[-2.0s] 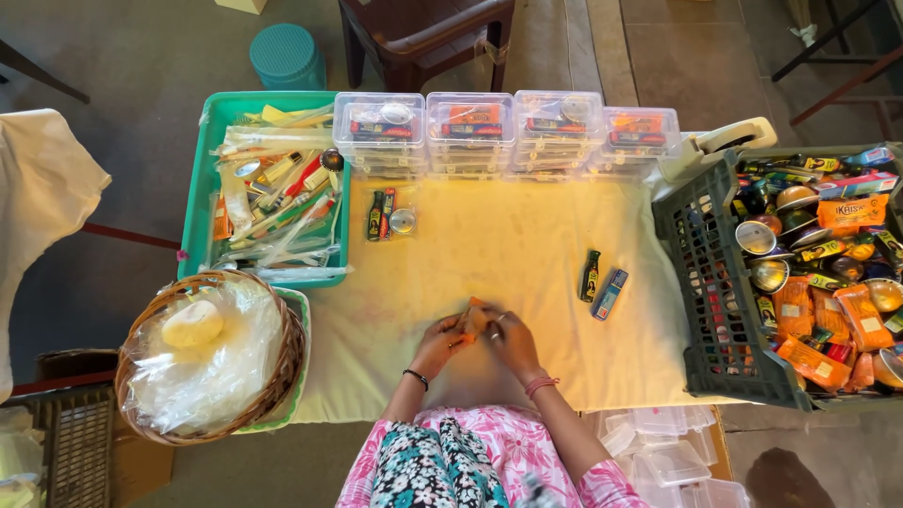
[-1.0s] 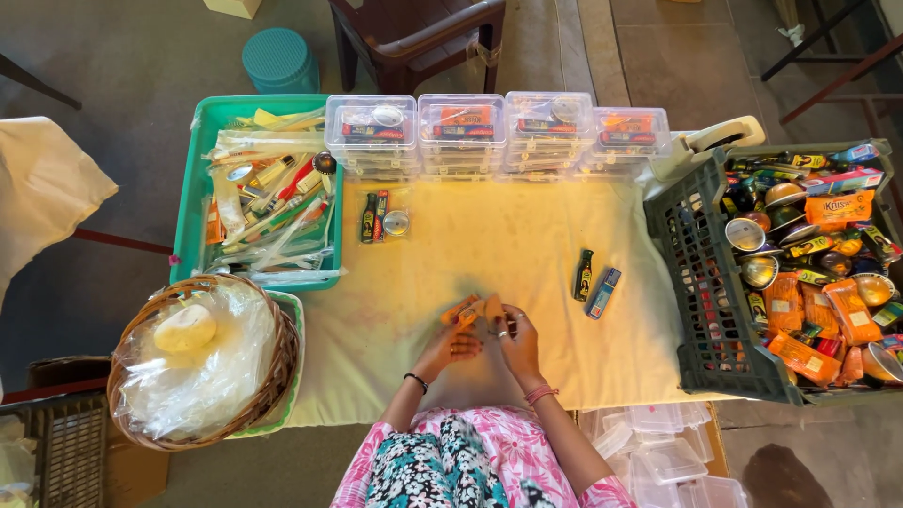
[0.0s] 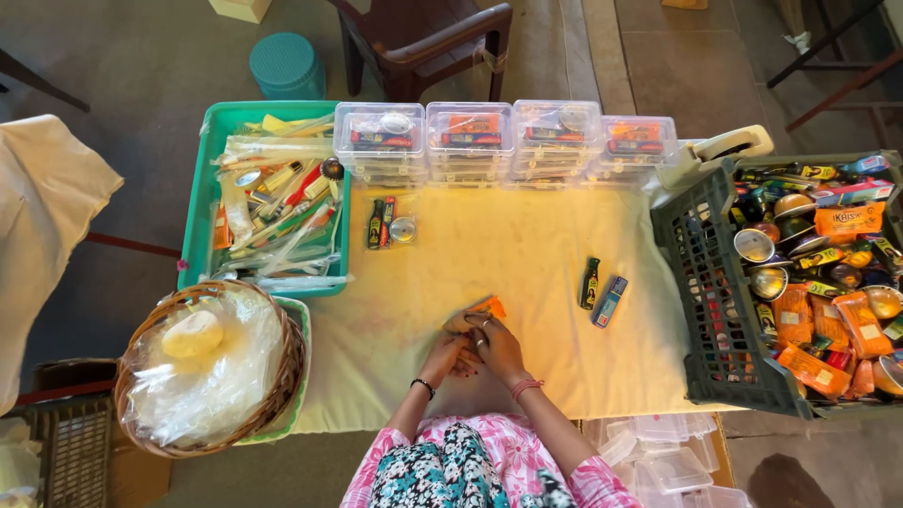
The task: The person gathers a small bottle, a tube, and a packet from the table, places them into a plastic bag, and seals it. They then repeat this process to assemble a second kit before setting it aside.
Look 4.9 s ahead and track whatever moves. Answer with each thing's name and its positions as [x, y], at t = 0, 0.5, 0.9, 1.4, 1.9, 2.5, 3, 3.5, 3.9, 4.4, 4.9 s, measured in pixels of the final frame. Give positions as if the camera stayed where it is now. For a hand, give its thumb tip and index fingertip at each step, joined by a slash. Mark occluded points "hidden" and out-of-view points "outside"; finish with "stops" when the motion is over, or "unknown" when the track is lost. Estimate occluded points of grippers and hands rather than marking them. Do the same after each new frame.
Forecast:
orange packet: [487, 310] [475, 320] [486, 308] [488, 314] [486, 319] [482, 315] [478, 311] [476, 315] [466, 314] [482, 331] [477, 333]
brown wiping cloth: [460, 323] [490, 308] [465, 325] [502, 312] [491, 314] [519, 322] [474, 326] [462, 335] [456, 334] [503, 325] [493, 329]
left hand: [465, 334]/[474, 346] [472, 344]/[459, 311] [474, 357]/[465, 339] [479, 337]/[478, 303] [480, 327]/[486, 306] [487, 334]/[493, 312] [474, 314]/[480, 318] [444, 308]/[476, 313] [432, 308]/[468, 307] [481, 325]/[484, 316] [471, 321]/[478, 309]
right hand: [477, 331]/[470, 317] [503, 324]/[499, 302] [477, 337]/[469, 317] [506, 317]/[504, 303] [492, 324]/[486, 314] [533, 317]/[525, 318] [481, 332]/[485, 322] [472, 341]/[473, 331] [470, 339]/[465, 327] [498, 326]/[497, 317] [493, 332]/[488, 320]

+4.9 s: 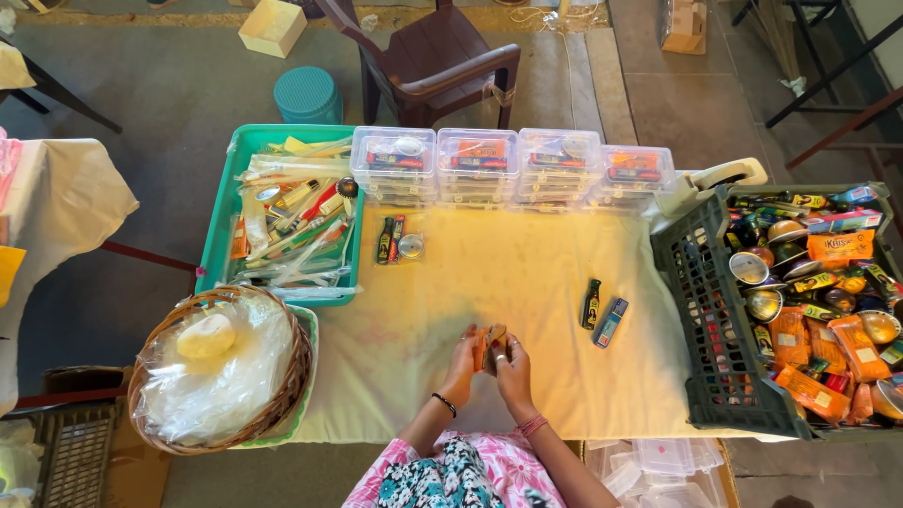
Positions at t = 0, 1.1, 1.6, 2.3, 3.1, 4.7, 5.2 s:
orange packet: [480, 349] hidden [464, 336] [505, 319] [567, 311] [560, 323] [560, 323]
brown wiping cloth: [495, 343] hidden [476, 330] [514, 349] [565, 349] [626, 343] [626, 343]
left hand: [474, 336]/[481, 325] [462, 326]/[480, 320] [453, 324]/[471, 313] [426, 324]/[445, 316] [406, 333]/[426, 323] [322, 318]/[284, 299] [261, 356]/[261, 356]
right hand: [495, 346]/[491, 334] [478, 351]/[469, 331] [485, 342]/[480, 327] [514, 335]/[507, 341] [579, 328]/[569, 343] [503, 372]/[511, 345] [498, 377]/[498, 361]

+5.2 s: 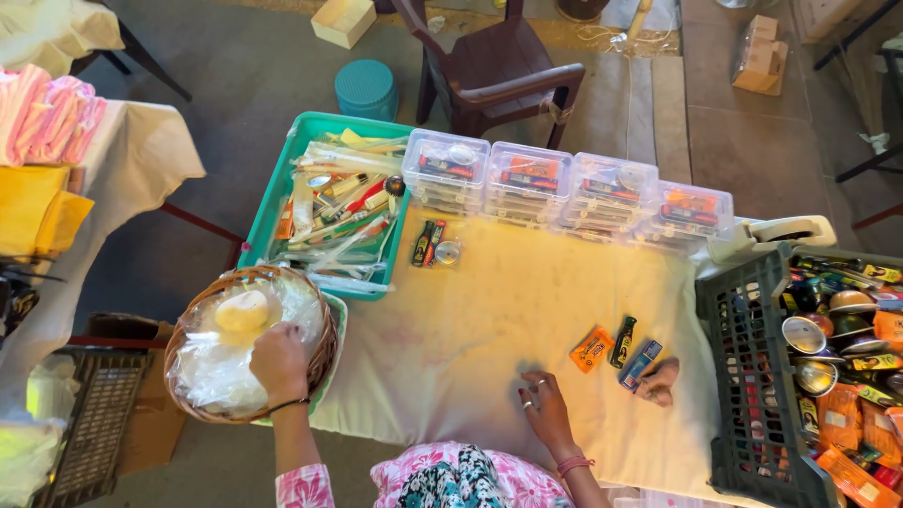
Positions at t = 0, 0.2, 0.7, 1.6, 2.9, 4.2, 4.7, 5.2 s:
clear plastic bag: hidden [293, 312] [472, 351] [510, 361] [498, 388] [508, 387] [499, 383] [497, 370]
left hand: [296, 330]/[296, 330] [284, 323]/[280, 326] [460, 347]/[463, 347] [487, 357]/[486, 364] [490, 364]/[493, 371] [500, 364]/[496, 364] [473, 344]/[480, 355] [465, 342]/[472, 355]
right hand: [522, 392]/[525, 376] [525, 392]/[528, 377] [534, 367]/[518, 360] [542, 378]/[533, 372] [534, 371]/[555, 352] [534, 371]/[532, 371] [532, 386]/[525, 376] [530, 376]/[524, 371]

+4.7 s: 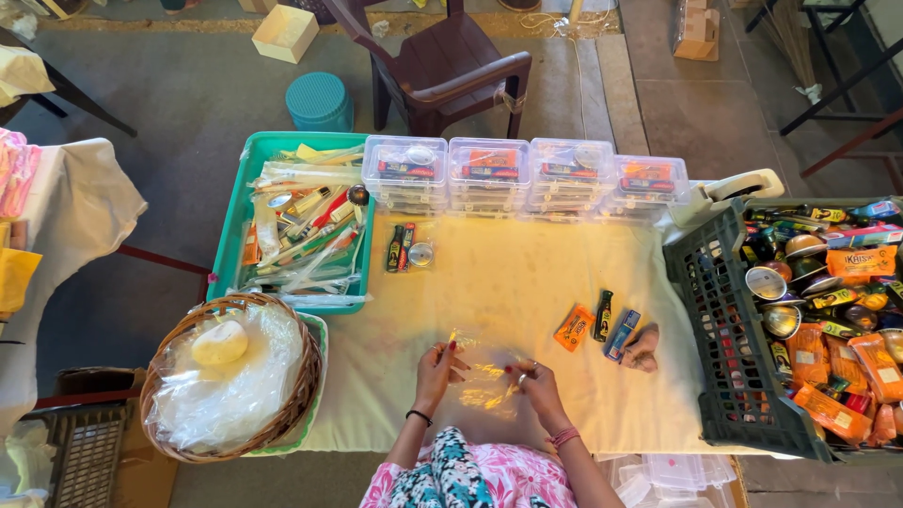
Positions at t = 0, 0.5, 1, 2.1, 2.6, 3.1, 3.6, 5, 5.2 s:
small black bottle: [602, 315] [602, 315] [602, 315] [602, 315] [602, 315] [603, 314] [593, 301] [482, 342] [478, 355]
clear plastic bag: [484, 378] [481, 366] [489, 359] [487, 363] [487, 363] [486, 363] [484, 368] [478, 379] [478, 382]
left hand: [453, 343]/[462, 353] [444, 343]/[453, 355] [441, 346]/[458, 349] [470, 348]/[477, 349] [469, 351]/[472, 351] [468, 351]/[472, 351] [468, 353]/[470, 354] [475, 365]/[482, 363] [478, 363]/[484, 364]
right hand: [517, 376]/[509, 367] [513, 366]/[507, 362] [534, 363]/[531, 353] [521, 364]/[518, 360] [582, 337]/[600, 328] [596, 329]/[613, 322] [592, 314]/[592, 305] [487, 345]/[495, 315] [487, 344]/[489, 324]

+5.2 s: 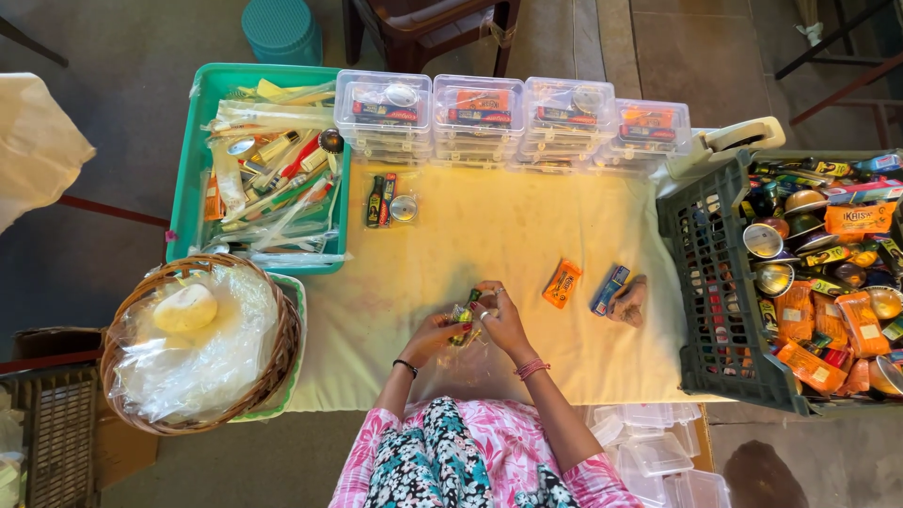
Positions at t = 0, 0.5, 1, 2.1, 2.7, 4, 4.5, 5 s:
small black bottle: [466, 317] [446, 352] [461, 337] [451, 333] stops
blue and red toothpaste box: [610, 289] [610, 289] [610, 289] [602, 287] [526, 286] [473, 324] [462, 337] [461, 338]
clear plastic bag: [466, 344] [464, 342] [477, 329] [471, 330] [476, 330] stops
right hand: [475, 307]/[478, 287] [467, 323]/[468, 316] [483, 308]/[484, 309] [613, 289]/[622, 274] [533, 294]/[537, 276] [490, 302]/[494, 293] [488, 308]/[489, 306] [549, 293]/[567, 287]

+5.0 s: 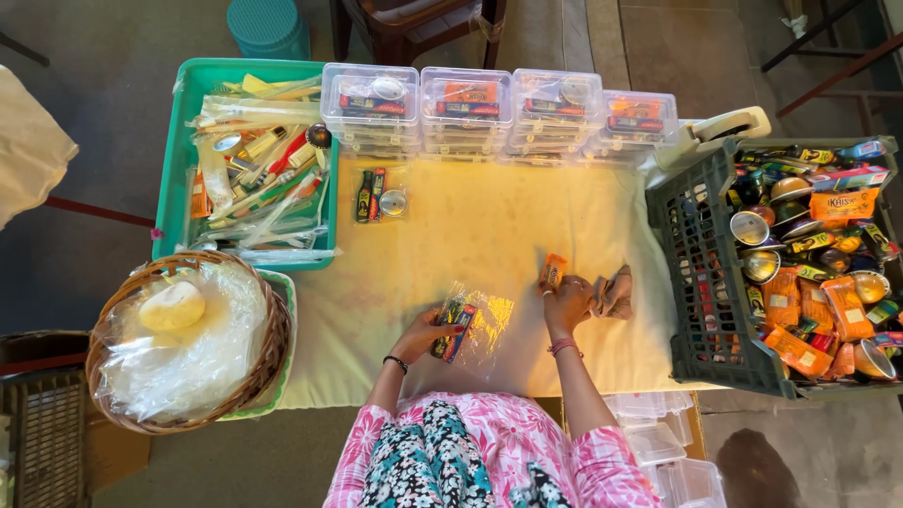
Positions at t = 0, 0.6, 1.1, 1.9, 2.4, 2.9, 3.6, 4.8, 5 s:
orange packet: [552, 272] [500, 287] [490, 316] [482, 330] [480, 325] [478, 324] [479, 313] [492, 293] [491, 296]
small black bottle: [446, 329] [447, 329] [445, 329] [451, 323] [454, 311] [449, 311] [446, 305] [454, 290] [453, 293]
blue and red toothpaste box: [459, 332] [460, 332] [459, 331] [465, 322] [468, 309] [457, 314] [458, 307] [468, 289] [467, 293]
clear plastic bag: [476, 327] [476, 326] [475, 325] [471, 318] [469, 309] [465, 306] [468, 304] [475, 291] [474, 293]
left hand: [460, 327]/[461, 319] [462, 326]/[464, 315] [462, 326]/[462, 318] [459, 309]/[462, 302] [461, 307]/[451, 289] [462, 310]/[450, 292] [460, 302]/[458, 294] [442, 287]/[449, 283] [441, 288]/[446, 284]
right hand: [546, 286]/[563, 280] [500, 286]/[499, 278] [514, 303]/[504, 291] [493, 303]/[502, 300] [485, 313]/[500, 278] [484, 311]/[480, 304] [490, 307]/[482, 298] [509, 290]/[500, 289] [509, 291]/[504, 286]

